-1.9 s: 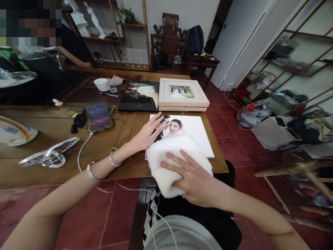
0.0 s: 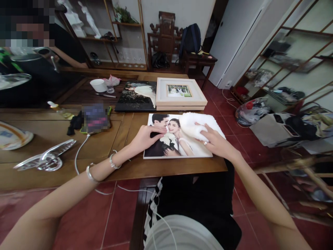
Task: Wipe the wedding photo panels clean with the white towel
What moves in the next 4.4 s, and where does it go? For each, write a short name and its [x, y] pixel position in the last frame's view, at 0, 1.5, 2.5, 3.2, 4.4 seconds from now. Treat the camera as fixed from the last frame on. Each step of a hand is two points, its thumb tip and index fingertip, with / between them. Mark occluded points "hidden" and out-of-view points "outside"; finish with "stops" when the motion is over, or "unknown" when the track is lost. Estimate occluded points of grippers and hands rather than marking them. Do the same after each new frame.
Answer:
white fluffy towel: [202, 128] [203, 156] [192, 148] [184, 119] [178, 124]
wedding photo panel with yellow stand: [178, 136] [175, 135] [174, 129] [176, 137] [175, 141]
left hand: [166, 135]/[168, 134] [164, 134]/[165, 122] [164, 135]/[165, 124] [162, 133]/[164, 121] [161, 127]/[163, 115]
right hand: [200, 140]/[196, 140] [210, 177]/[206, 182] [197, 167]/[188, 170] [179, 130]/[172, 126] [175, 140]/[165, 137]

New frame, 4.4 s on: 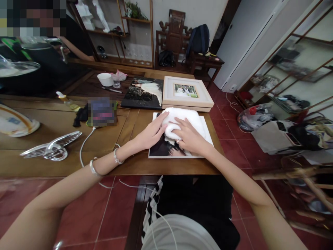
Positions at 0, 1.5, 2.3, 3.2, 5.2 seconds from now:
white fluffy towel: [184, 124] [172, 115] [208, 145] [177, 132] [266, 110]
wedding photo panel with yellow stand: [180, 141] [183, 138] [181, 137] [182, 138] [239, 132]
left hand: [167, 126]/[170, 114] [170, 136]/[175, 127] [171, 136]/[173, 123] [157, 115]/[155, 108] [169, 126]/[173, 121]
right hand: [179, 139]/[170, 136] [162, 112]/[164, 116] [210, 163]/[207, 165] [174, 151]/[166, 146] [225, 154]/[226, 141]

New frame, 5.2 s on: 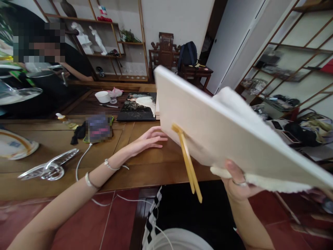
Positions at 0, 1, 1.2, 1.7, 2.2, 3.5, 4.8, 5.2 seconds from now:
white fluffy towel: [242, 115] [218, 138] [202, 146] [196, 145] [195, 146] [195, 143] [192, 136] [193, 138]
wedding photo panel with yellow stand: [224, 135] [170, 147] [166, 146] [165, 147] [166, 148] [166, 149] [168, 147] [169, 148]
left hand: [160, 136]/[165, 130] [145, 123]/[152, 126] [145, 123]/[152, 126] [150, 125]/[148, 130] [149, 132]/[135, 135] [155, 136]/[156, 127] [149, 149]/[150, 138] [151, 150]/[151, 139]
right hand: [214, 158]/[214, 145] [211, 159]/[212, 162] [205, 162]/[206, 171] [199, 161]/[195, 167] [198, 163]/[193, 166] [199, 160]/[189, 159] [189, 149]/[183, 147] [193, 153]/[185, 150]

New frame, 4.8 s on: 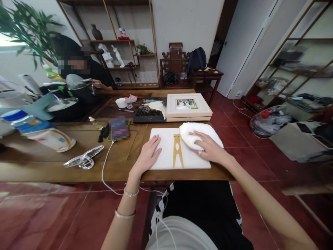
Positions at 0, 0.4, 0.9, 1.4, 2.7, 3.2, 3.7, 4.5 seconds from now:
white fluffy towel: [201, 137] [202, 139] [203, 145] [198, 150] [188, 156] [184, 138] [188, 153] [185, 164]
right hand: [198, 149]/[193, 148] [202, 153]/[194, 150] [204, 159]/[197, 157] [197, 168]/[189, 167] [185, 176]/[178, 174] [178, 152]/[172, 149] [184, 173]/[176, 170] [174, 189]/[170, 184]

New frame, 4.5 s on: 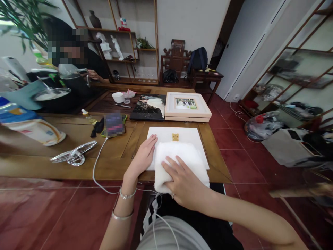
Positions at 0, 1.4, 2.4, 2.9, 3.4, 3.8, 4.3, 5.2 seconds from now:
white fluffy towel: [181, 165] [180, 135] [200, 134] [204, 160] [197, 133] [210, 171] [197, 134] [191, 132]
right hand: [169, 190]/[165, 184] [169, 145]/[166, 142] [193, 140]/[188, 139] [201, 183]/[201, 188] [191, 143]/[185, 140] [218, 198]/[211, 205] [188, 143]/[183, 141] [200, 148]/[187, 149]

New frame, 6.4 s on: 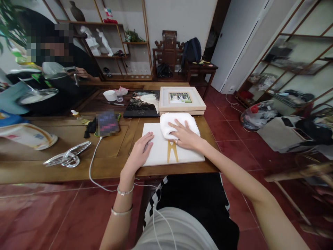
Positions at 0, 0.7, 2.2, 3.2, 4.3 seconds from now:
white fluffy towel: [180, 126] [179, 138] [175, 158] [166, 149] [169, 121]
left hand: [153, 142]/[156, 136] [153, 142]/[156, 136] [150, 141]/[156, 136] [146, 139]/[150, 128] [152, 143]/[158, 138]
right hand: [175, 139]/[168, 135] [174, 154]/[167, 149] [164, 181]/[162, 177] [163, 171]/[155, 171] [157, 128]/[159, 128]

